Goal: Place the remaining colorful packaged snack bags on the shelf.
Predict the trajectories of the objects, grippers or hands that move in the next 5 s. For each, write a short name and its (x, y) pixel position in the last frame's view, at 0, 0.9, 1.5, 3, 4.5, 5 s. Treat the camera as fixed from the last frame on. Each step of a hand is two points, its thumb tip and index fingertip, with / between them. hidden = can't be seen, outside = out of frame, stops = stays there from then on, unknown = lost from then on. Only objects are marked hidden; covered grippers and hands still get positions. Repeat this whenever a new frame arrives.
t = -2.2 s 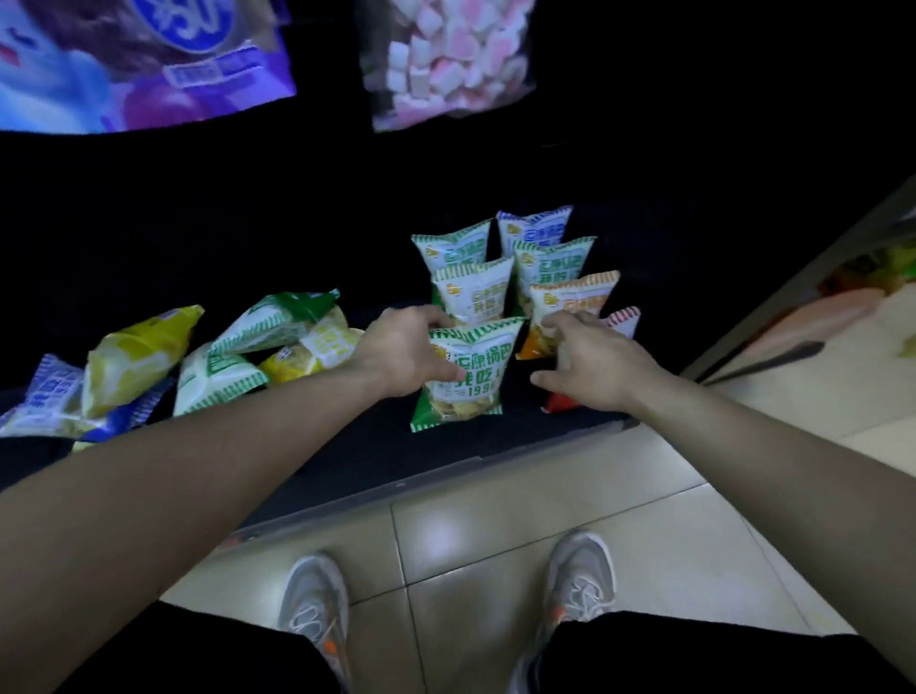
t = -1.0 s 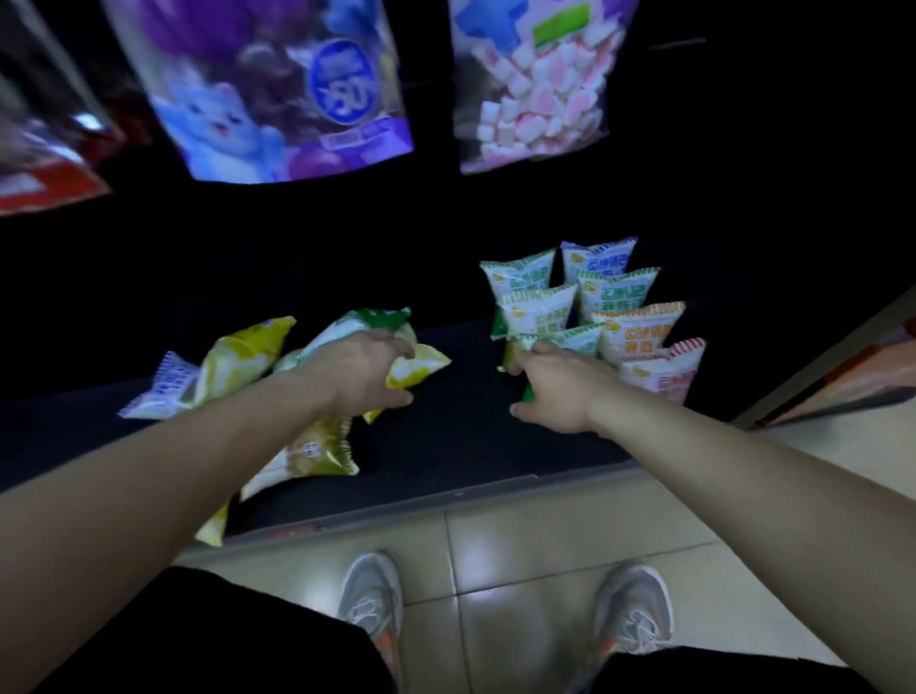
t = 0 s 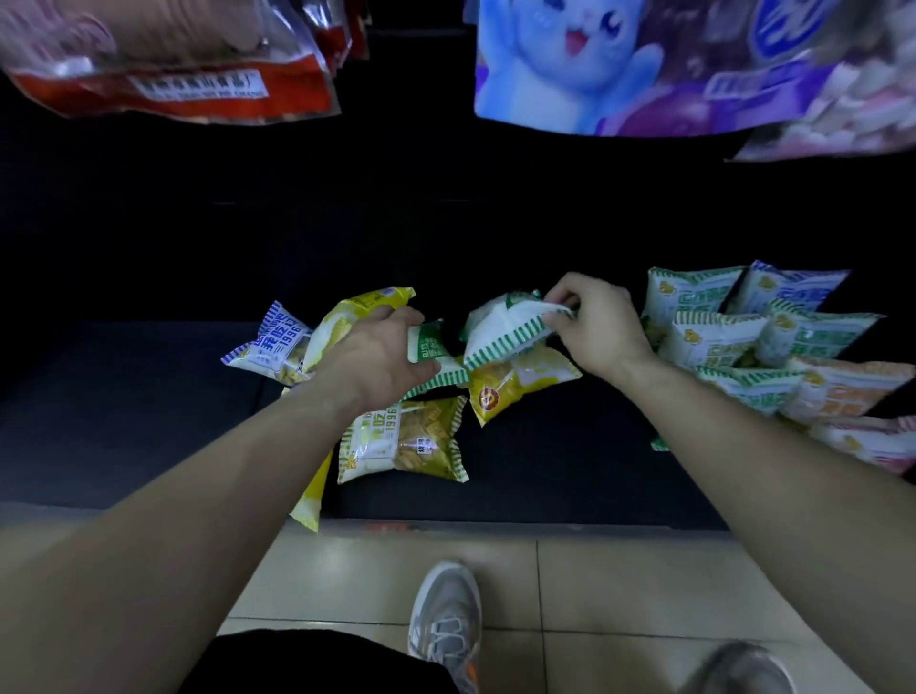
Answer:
green and white snack bag: (508, 328) (541, 432) (635, 444) (710, 456) (766, 474) (766, 474)
left hand: (441, 362)/(419, 309) (492, 422)/(478, 370) (624, 471)/(616, 389) (717, 457)/(665, 356) (760, 454)/(714, 384) (460, 427)/(439, 365)
right hand: (548, 311)/(547, 308) (546, 454)/(570, 448) (678, 485)/(660, 390) (787, 422)/(774, 375) (906, 503)/(893, 469) (615, 409)/(615, 373)

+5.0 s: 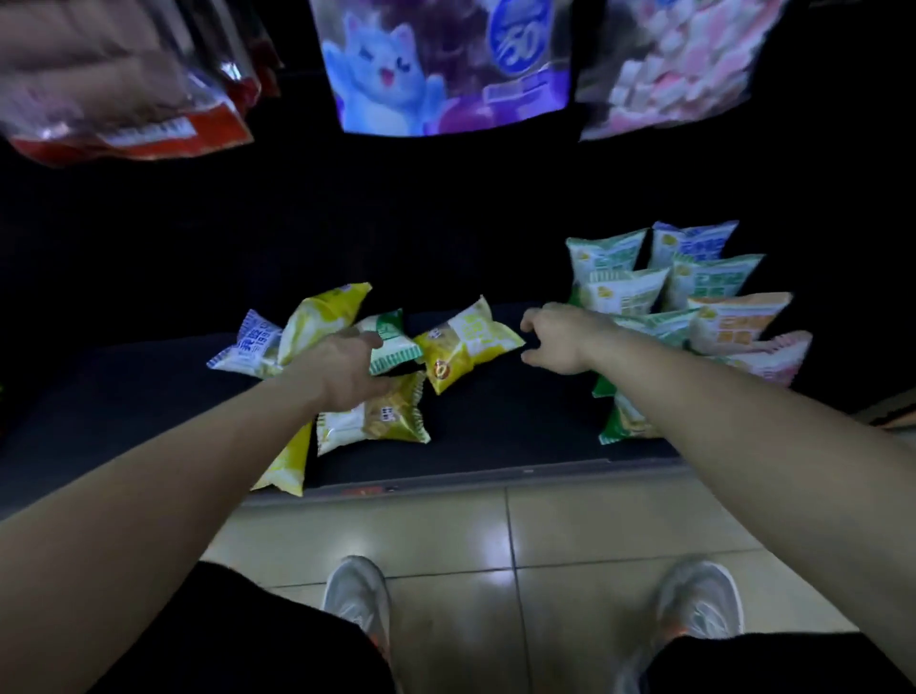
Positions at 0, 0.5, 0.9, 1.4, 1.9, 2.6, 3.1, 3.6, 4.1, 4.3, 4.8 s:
yellow and white snack bag: (465, 343) (451, 341) (456, 333) (523, 372) (542, 335) (535, 281) (528, 273) stops
green and white snack bag: (389, 342) (389, 342) (389, 342) (389, 342) (389, 342) (389, 342) (389, 342) (389, 342) (368, 344) (368, 329) (440, 324)
left hand: (395, 381)/(378, 337) (391, 361)/(384, 330) (392, 352)/(384, 322) (506, 378)/(504, 307) (535, 339)/(510, 295) (526, 283)/(511, 251) (498, 300)/(480, 257) (305, 405)/(291, 362) (307, 371)/(293, 342) (310, 374)/(295, 344) (334, 371)/(320, 338)
right hand: (520, 353)/(524, 326) (463, 337)/(500, 332) (470, 339)/(480, 306) (553, 369)/(544, 317) (627, 325)/(637, 268) (614, 300)/(618, 276) (584, 305)/(586, 275) (409, 388)/(421, 359) (394, 355)/(393, 340) (394, 325)/(395, 322) (455, 296)/(465, 296)

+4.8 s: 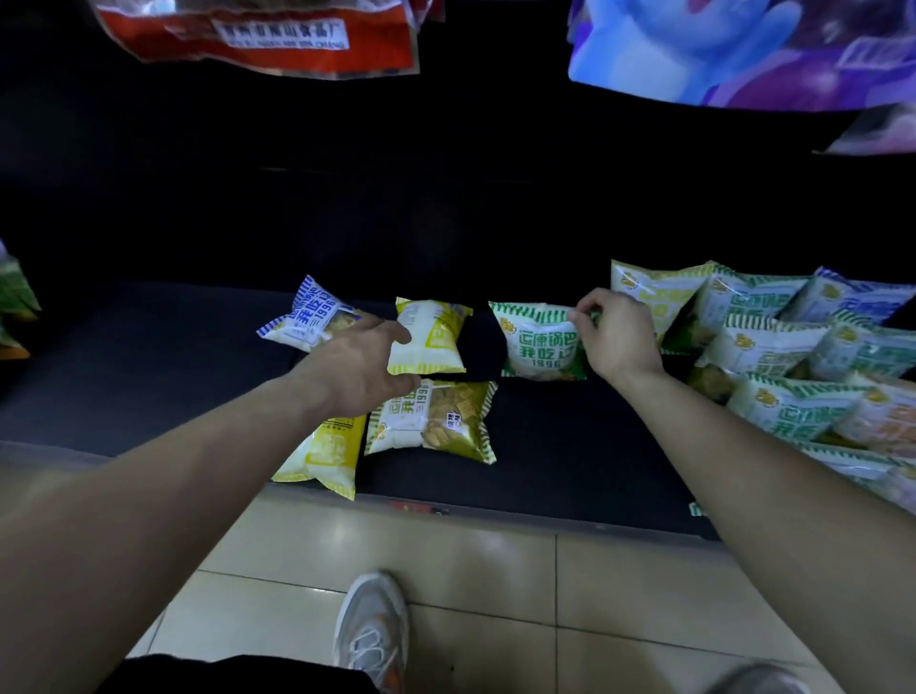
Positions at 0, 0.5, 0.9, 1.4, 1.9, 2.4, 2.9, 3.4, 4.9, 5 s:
green and white snack bag: (541, 341) (538, 347) (595, 371) (654, 403) (654, 359) (654, 347) stops
olive and white snack bag: (432, 418) (432, 418) (432, 418) (432, 418) (432, 418) (432, 418) (432, 418) (445, 428) (602, 400) (605, 408)
left hand: (420, 379)/(405, 332) (467, 379)/(455, 333) (574, 363)/(560, 276) (656, 412)/(643, 340) (650, 359)/(641, 303) (633, 361)/(618, 297) (379, 434)/(357, 369) (373, 408)/(358, 362) (612, 432)/(604, 343) (625, 436)/(617, 347)
right hand: (571, 312)/(580, 314) (552, 349)/(566, 316) (613, 359)/(624, 308) (812, 393)/(812, 354) (810, 413)/(805, 382) (731, 383)/(727, 349) (489, 434)/(489, 420) (460, 446)/(472, 406) (689, 426)/(708, 349) (749, 416)/(765, 357)

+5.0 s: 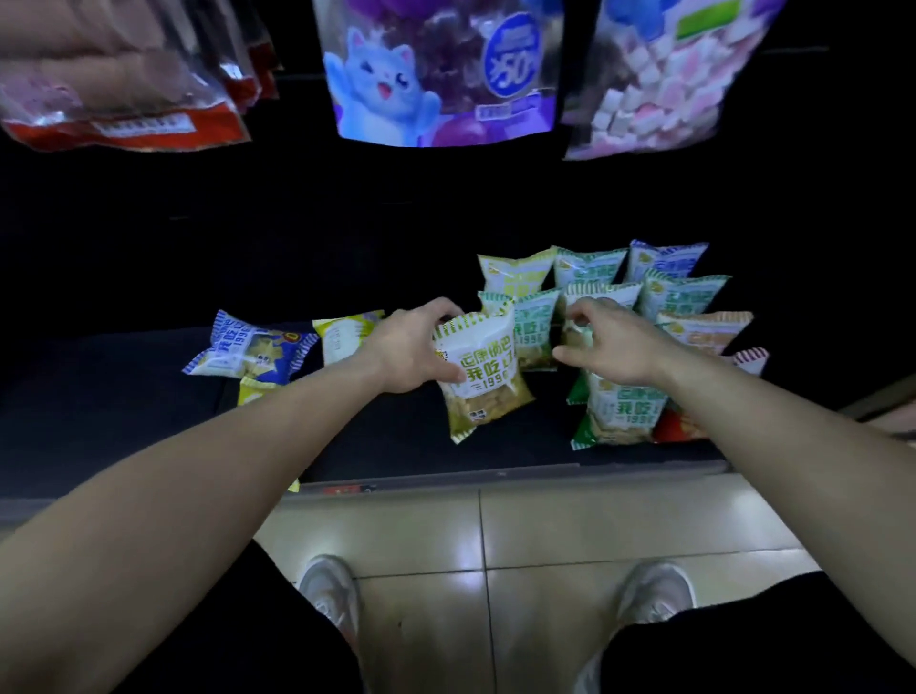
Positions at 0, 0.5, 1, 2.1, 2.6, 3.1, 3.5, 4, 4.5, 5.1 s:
olive and white snack bag: (479, 371) (527, 378) (540, 374) (533, 364) stops
yellow and white snack bag: (346, 336) (346, 336) (346, 336) (344, 353) (338, 350) (369, 381) (369, 387) (373, 367) (470, 404) (542, 406)
left hand: (468, 378)/(459, 316) (523, 379)/(529, 330) (534, 375)/(532, 317) (275, 383)/(257, 346) (279, 383)/(261, 345) (288, 379)/(270, 341) (294, 380)/(277, 343) (298, 362)/(284, 326) (453, 411)/(454, 341) (541, 416)/(523, 365)
right hand: (552, 349)/(567, 307) (627, 360)/(633, 326) (614, 364)/(619, 327) (366, 384)/(367, 348) (367, 350)/(375, 354) (392, 334)/(398, 339) (381, 397)/(376, 354) (377, 347)/(395, 336) (472, 382)/(484, 328) (655, 351)/(663, 323)

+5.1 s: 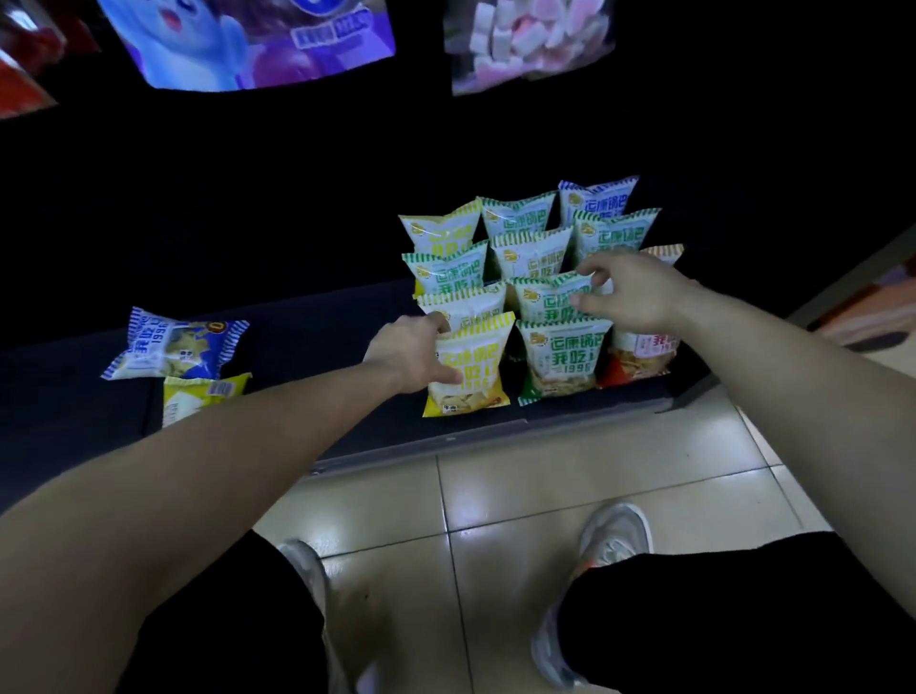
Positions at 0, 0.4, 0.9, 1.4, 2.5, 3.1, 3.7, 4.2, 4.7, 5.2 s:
yellow and white snack bag: (468, 368) (483, 381) (467, 381) stops
yellow and white snack bag: (197, 398) (197, 398) (197, 398) (197, 398) (149, 405) (180, 396) (249, 371) (339, 288) (376, 264) (367, 262)
left hand: (466, 378)/(447, 327) (477, 388)/(461, 337) (382, 360)/(358, 314) (118, 443)/(93, 400) (80, 434)/(57, 409) (99, 421)/(75, 387) (228, 382)/(216, 331) (333, 291)/(315, 250) (361, 262)/(346, 226) (313, 279)/(295, 241)
right hand: (569, 296)/(580, 266) (538, 306)/(545, 274) (450, 319)/(456, 284) (239, 407)/(244, 369) (153, 391)/(166, 372) (185, 396)/(193, 362) (265, 352)/(267, 291) (446, 271)/(457, 237) (460, 280)/(468, 253) (377, 303)/(384, 269)

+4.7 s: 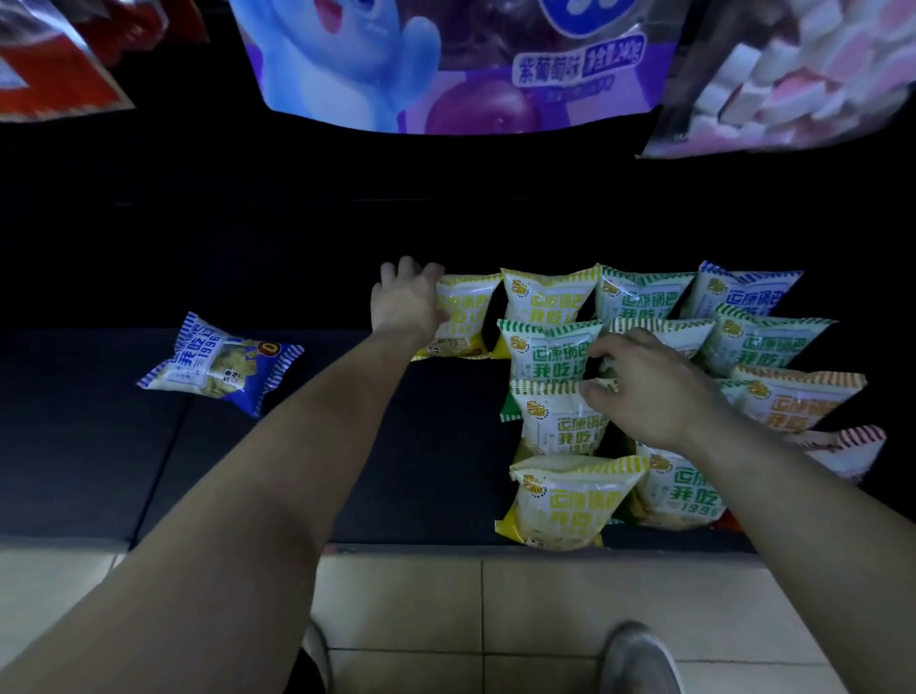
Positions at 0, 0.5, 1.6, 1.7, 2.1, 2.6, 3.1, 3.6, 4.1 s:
blue and white snack bag: (220, 365) (220, 365) (199, 368) (209, 367) (224, 407) (199, 437) (345, 434) (451, 380) (460, 372)
left hand: (445, 313)/(435, 269) (395, 340)/(380, 287) (101, 452)/(89, 416) (99, 448)/(86, 415) (105, 443)/(91, 410) (148, 485)/(164, 408) (321, 446)/(326, 370) (435, 383)/(435, 329) (446, 367)/(449, 319)
right hand: (578, 378)/(589, 341) (474, 396)/(485, 347) (212, 367)/(234, 334) (216, 386)/(243, 338) (225, 441)/(268, 384) (213, 522)/(256, 389) (486, 445)/(515, 376) (536, 382)/(561, 335) (531, 388)/(550, 345)

